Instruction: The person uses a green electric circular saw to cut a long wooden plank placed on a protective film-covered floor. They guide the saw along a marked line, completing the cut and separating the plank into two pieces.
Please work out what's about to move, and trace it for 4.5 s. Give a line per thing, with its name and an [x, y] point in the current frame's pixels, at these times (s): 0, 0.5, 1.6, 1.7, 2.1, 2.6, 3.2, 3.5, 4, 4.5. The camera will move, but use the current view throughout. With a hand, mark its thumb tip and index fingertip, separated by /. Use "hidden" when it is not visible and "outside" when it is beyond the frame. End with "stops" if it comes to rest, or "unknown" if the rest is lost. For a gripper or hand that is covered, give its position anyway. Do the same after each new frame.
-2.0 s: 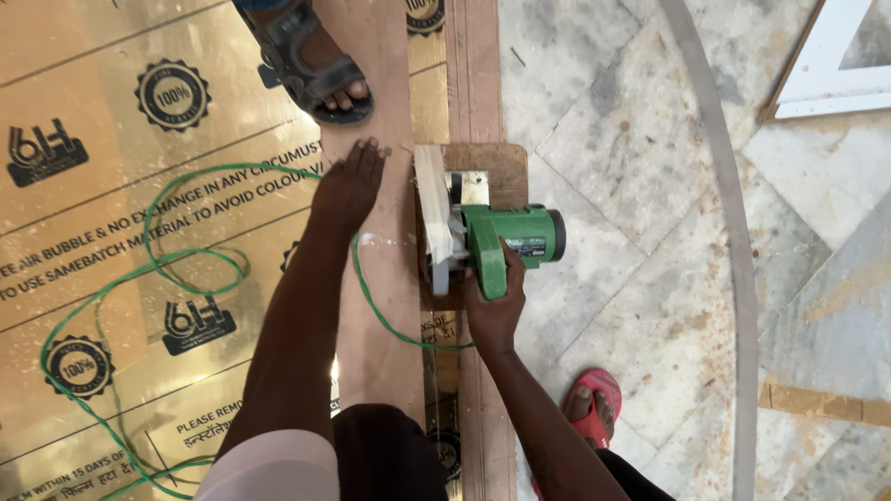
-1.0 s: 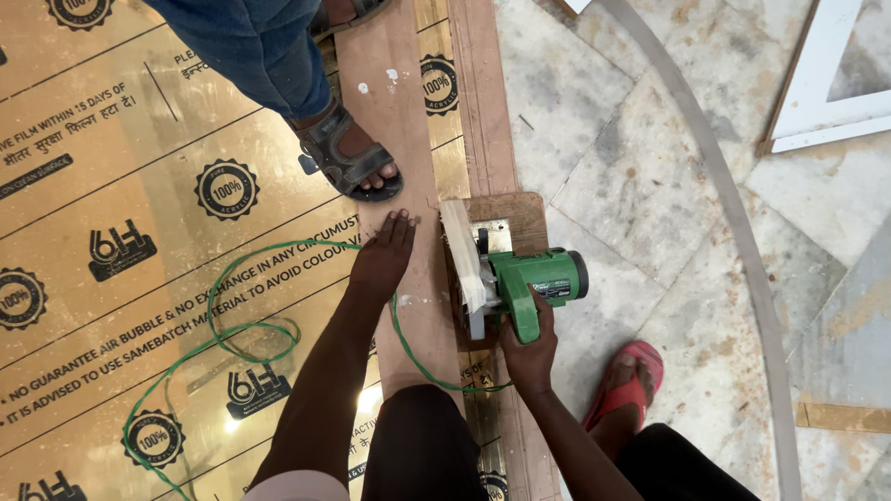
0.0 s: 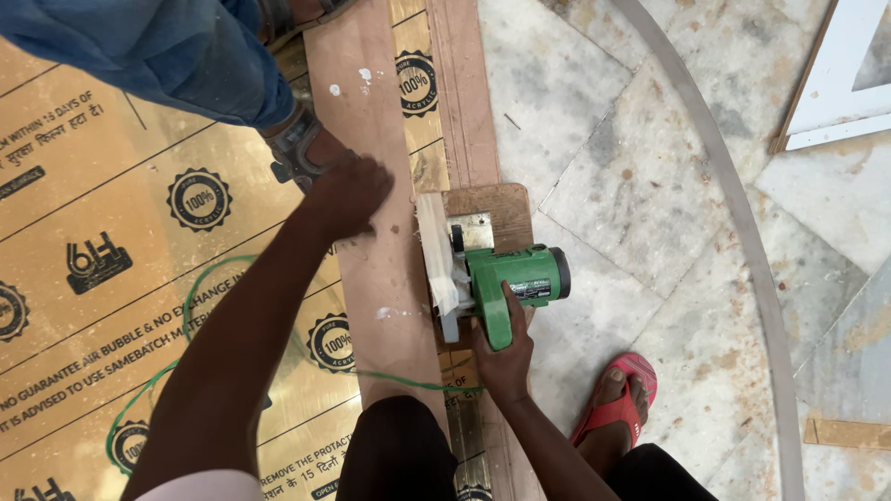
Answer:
green circular saw: [490, 270] [493, 253] [486, 233] [486, 230] [485, 223] [483, 213] [483, 206] [482, 200] [479, 194] [478, 184]
left hand: [367, 237]/[387, 179] [374, 151]/[377, 75] [375, 168]/[379, 69] stops
right hand: [474, 322]/[507, 281] [476, 311]/[507, 272] [472, 290]/[503, 251] [472, 286]/[502, 248] [470, 277]/[500, 240] [469, 265]/[498, 227] [468, 257]/[496, 217] [468, 252]/[496, 211] [466, 244]/[495, 203] [463, 234]/[493, 192]

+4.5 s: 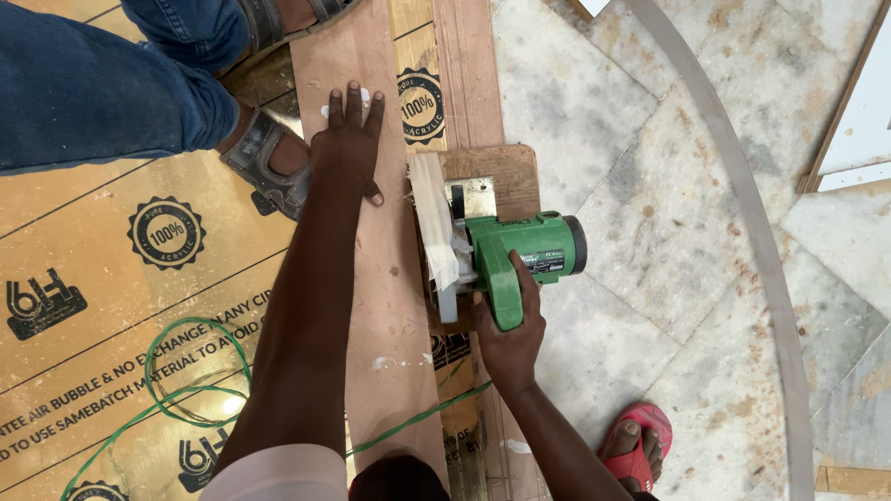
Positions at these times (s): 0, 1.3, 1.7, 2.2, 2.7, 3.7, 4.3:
green circular saw: [497, 241] [492, 218] [492, 211] [488, 202] [486, 192] [481, 176] [480, 168]
right hand: [478, 297]/[515, 252] [476, 273]/[511, 226] [476, 267]/[509, 217] [474, 254]/[508, 205] [473, 242]/[505, 194] [469, 214]/[503, 171] [464, 202]/[501, 162]

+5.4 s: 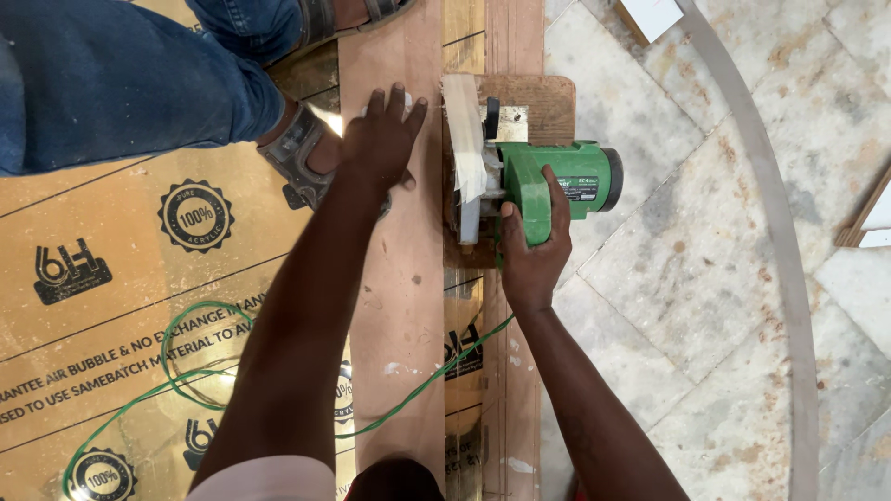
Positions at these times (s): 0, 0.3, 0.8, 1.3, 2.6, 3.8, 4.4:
green circular saw: [526, 173] [528, 164] [528, 150] [528, 137] [517, 97] [520, 66] [521, 53]
left hand: [404, 185]/[422, 96] [414, 153]/[420, 61] [411, 152]/[421, 45] [409, 150]/[422, 42] [413, 110]/[423, 32] [429, 68]/[433, 23] [428, 66]/[431, 21]
right hand: [507, 206]/[545, 170] [505, 197]/[548, 161] [508, 188]/[550, 144] [508, 172]/[547, 129] [507, 121]/[544, 71] [504, 88]/[544, 43] [504, 69]/[544, 23]

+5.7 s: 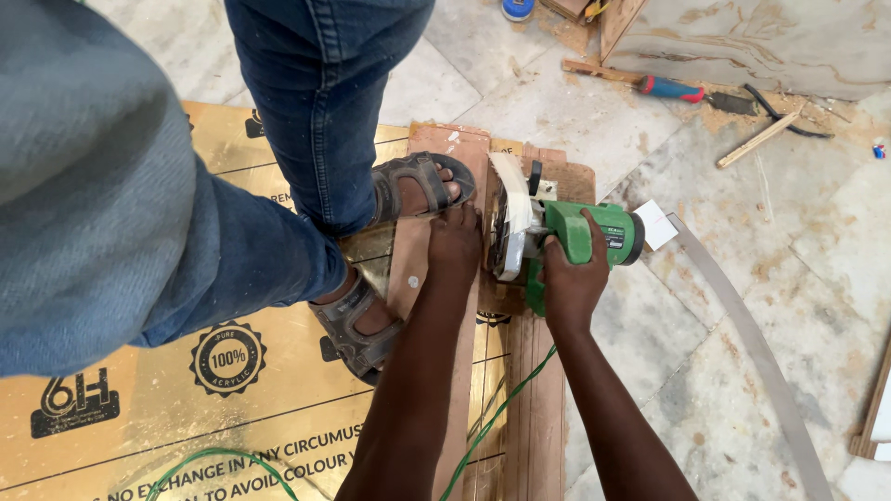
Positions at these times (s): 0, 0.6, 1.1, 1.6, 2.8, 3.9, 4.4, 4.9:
green circular saw: [555, 230] [551, 220] [546, 209] [544, 193] [545, 184] [538, 173] [537, 165] [540, 152]
left hand: [474, 236]/[473, 212] [474, 236]/[473, 210] [476, 238]/[473, 209] [471, 237]/[473, 212] [469, 237]/[463, 217] [464, 213]/[468, 185] [472, 193]/[473, 164] [469, 198]/[472, 161]
right hand: [550, 241]/[580, 212] [550, 228]/[579, 194] [549, 215]/[578, 182] [549, 203]/[577, 169] [550, 193]/[578, 158] [549, 182]/[575, 150] [551, 176]/[574, 144] [552, 168]/[577, 138]

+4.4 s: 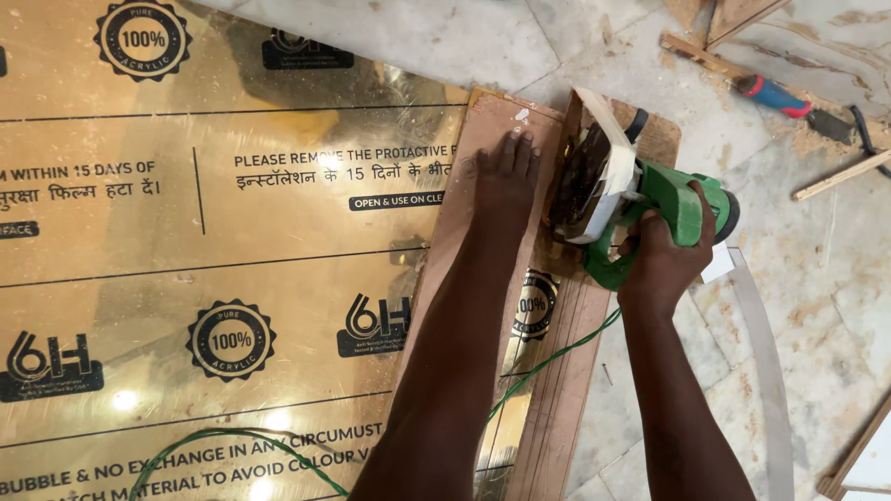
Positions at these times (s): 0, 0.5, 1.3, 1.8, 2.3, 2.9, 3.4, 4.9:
green circular saw: [635, 195] [644, 181] [641, 170] [643, 159] [648, 153] [646, 144] [647, 140] [650, 129]
left hand: [525, 184]/[534, 149] [524, 192]/[537, 149] [520, 195]/[536, 149] [523, 194]/[536, 149] [525, 195]/[536, 150] [522, 203]/[536, 151] stops
right hand: [652, 217]/[688, 180] [657, 208]/[694, 174] [654, 199]/[689, 166] [658, 188]/[694, 154] [662, 183]/[697, 147] [664, 176]/[700, 138] [665, 172]/[701, 133] [668, 161]/[709, 121]

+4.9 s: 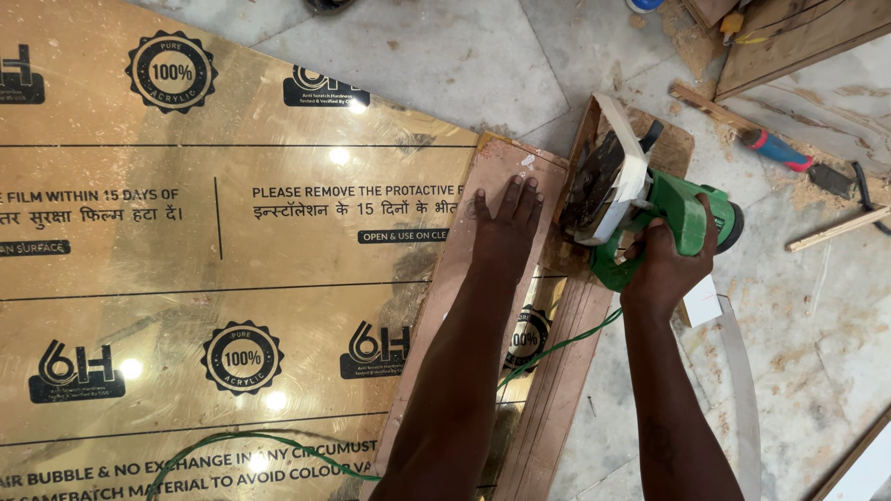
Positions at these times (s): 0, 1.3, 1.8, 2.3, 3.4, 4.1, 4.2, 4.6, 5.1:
green circular saw: [645, 195] [648, 188] [652, 183] [655, 179] outside outside outside outside hidden
left hand: [517, 238]/[539, 194] [518, 247]/[539, 195] [514, 242]/[539, 194] [519, 235]/[537, 192] [488, 324]/[511, 233] outside outside unknown
right hand: [658, 229]/[700, 193] [663, 212]/[704, 182] [663, 209]/[706, 178] [663, 204]/[708, 172] outside outside outside outside unknown

